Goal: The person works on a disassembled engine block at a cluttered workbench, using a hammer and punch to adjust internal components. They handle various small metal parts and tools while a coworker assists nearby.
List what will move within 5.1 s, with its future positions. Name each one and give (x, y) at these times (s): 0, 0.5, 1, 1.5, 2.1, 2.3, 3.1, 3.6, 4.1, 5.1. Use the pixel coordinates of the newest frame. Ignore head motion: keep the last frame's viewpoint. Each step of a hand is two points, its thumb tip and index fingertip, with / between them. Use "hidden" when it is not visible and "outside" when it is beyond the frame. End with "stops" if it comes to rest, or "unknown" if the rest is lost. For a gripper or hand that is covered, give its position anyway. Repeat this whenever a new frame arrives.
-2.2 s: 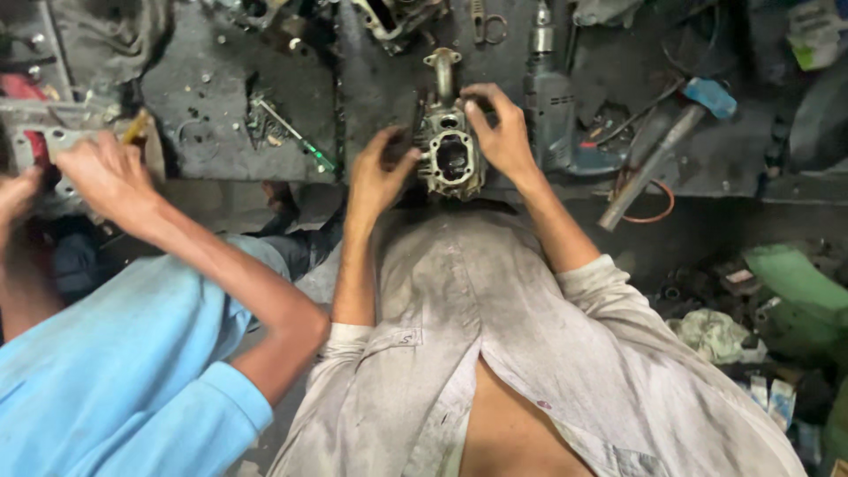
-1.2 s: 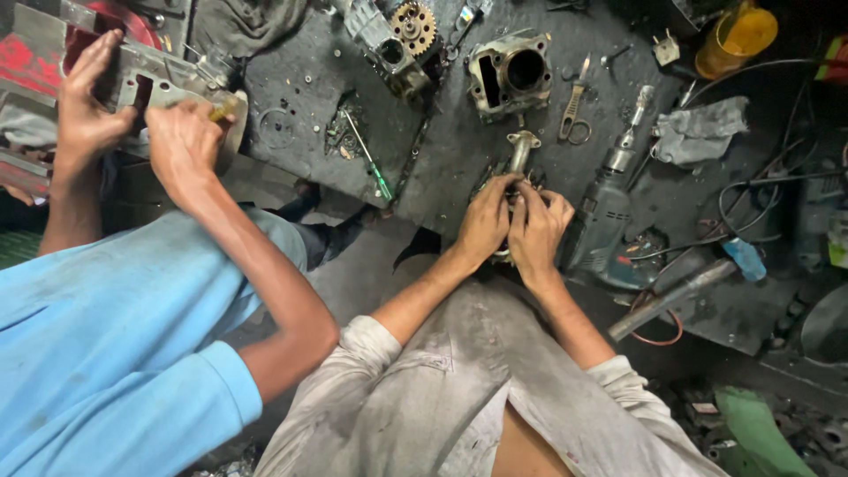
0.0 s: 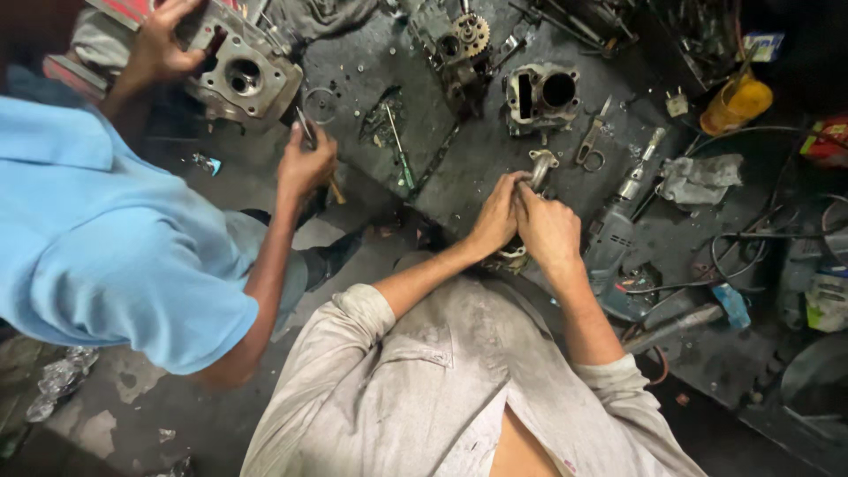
left hand: (518, 195)/(526, 172) (521, 200)/(525, 176) (524, 212)/(522, 181) (514, 206)/(525, 193) (521, 210)/(533, 197) (521, 208)/(532, 191) (391, 304)/(380, 296) (291, 412)/(274, 413) outside outside
right hand: (518, 203)/(520, 187) (517, 205)/(525, 191) (512, 211)/(519, 191) (527, 209)/(532, 202) (532, 216)/(543, 205) (532, 212)/(543, 199) (474, 269)/(481, 257) (315, 368)/(292, 359) (223, 372)/(223, 353) outside

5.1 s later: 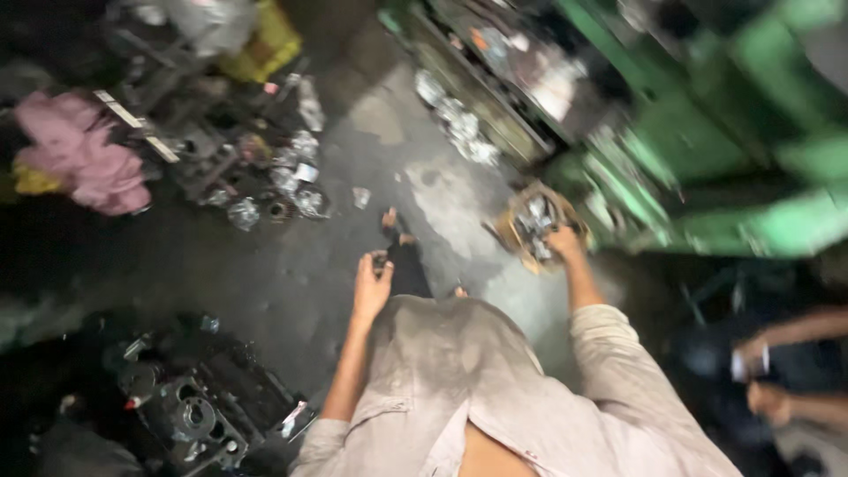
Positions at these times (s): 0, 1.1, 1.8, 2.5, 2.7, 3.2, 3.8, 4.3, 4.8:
steel punch: hidden hidden hidden outside outside outside outside outside (294, 140)
left hand: (392, 257)/(383, 248) outside outside outside outside outside outside outside (338, 131)/(367, 151)
right hand: (529, 228)/(536, 219) outside outside outside unknown

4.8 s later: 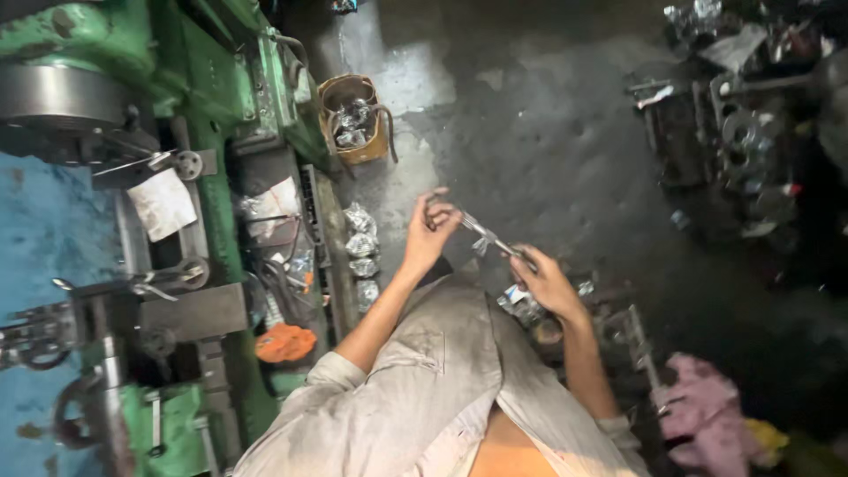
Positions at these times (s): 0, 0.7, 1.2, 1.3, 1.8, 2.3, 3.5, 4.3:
steel punch: (497, 241) (495, 4) outside outside outside outside outside outside
left hand: (457, 215)/(443, 188) outside outside outside outside outside outside outside
right hand: (511, 258)/(503, 255) (521, 21)/(520, 31) outside outside outside outside outside outside

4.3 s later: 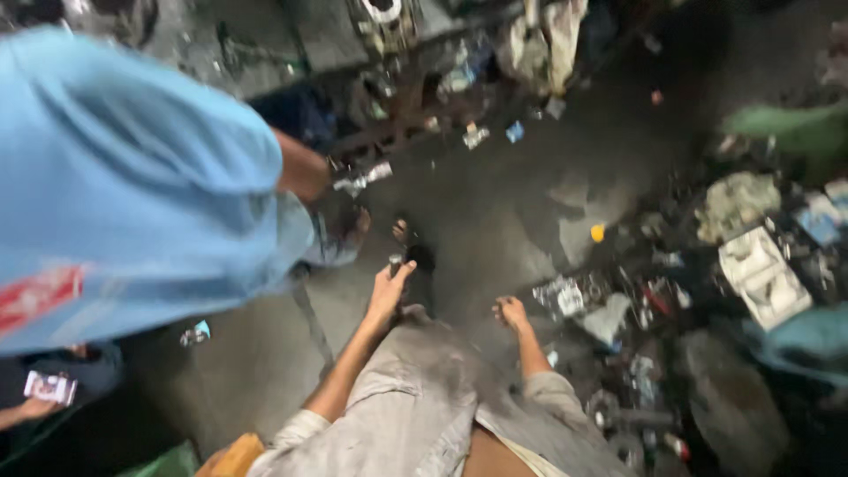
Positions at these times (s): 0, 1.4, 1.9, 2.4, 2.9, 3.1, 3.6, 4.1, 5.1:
steel punch: (395, 266) outside outside outside outside outside outside outside outside
left hand: (413, 262)/(413, 267) outside outside outside outside outside outside outside outside
right hand: (487, 280)/(486, 285) outside outside outside outside outside outside outside outside

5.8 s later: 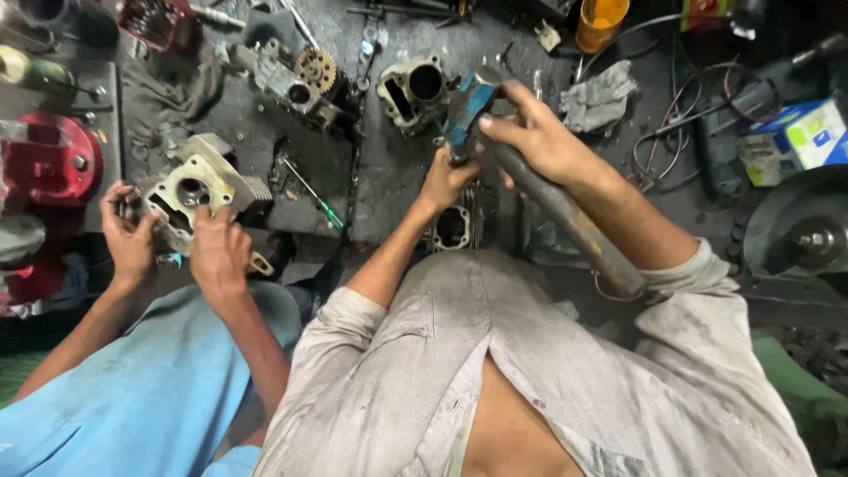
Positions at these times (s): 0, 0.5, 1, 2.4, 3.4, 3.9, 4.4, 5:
hammer with blue head: (541, 188) (533, 180) (533, 181) (546, 183) (585, 75) (579, 93) (546, 175) (541, 183)
steel punch: (458, 159) (450, 141) (450, 141) (463, 151) stops
left hand: (479, 163)/(476, 166) (467, 146)/(464, 151) (468, 146)/(463, 149) (482, 159)/(476, 166) stops
right hand: (486, 122)/(490, 90) (461, 110)/(462, 69) (465, 115)/(466, 73) (490, 122)/(480, 112) (581, 70)/(579, 31) (581, 57)/(560, 29) (502, 123)/(492, 112) (493, 141)/(488, 112)

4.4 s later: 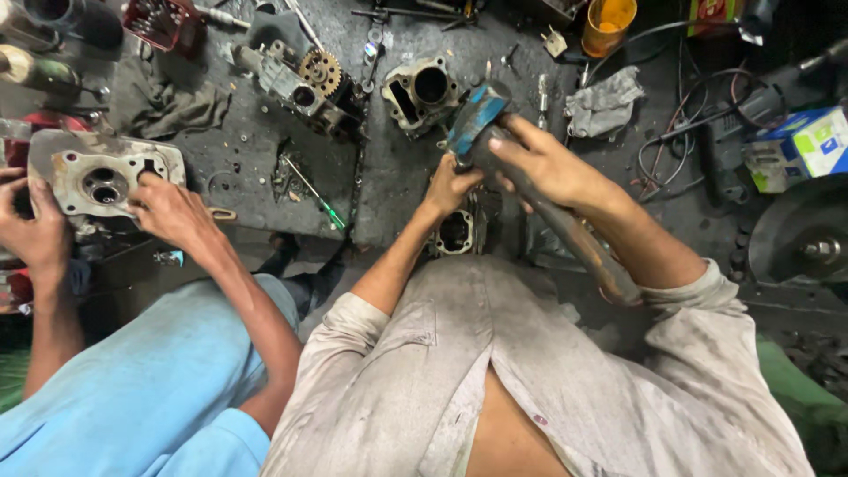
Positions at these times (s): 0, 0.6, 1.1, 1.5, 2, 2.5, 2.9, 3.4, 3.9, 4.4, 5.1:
hammer with blue head: (541, 196) (536, 203) (564, 122) (554, 191) (541, 210) (556, 131) (562, 183) (553, 211) (556, 136) (604, 155) (593, 164)
right hand: (498, 145)/(488, 132) (488, 162)/(485, 132) (539, 117)/(552, 79) (510, 143)/(503, 122) (487, 166)/(487, 131) (532, 112)/(532, 74) (526, 140)/(518, 123) (503, 157)/(495, 144) (557, 111)/(577, 63) (604, 123)/(603, 70) (578, 135)/(584, 81)

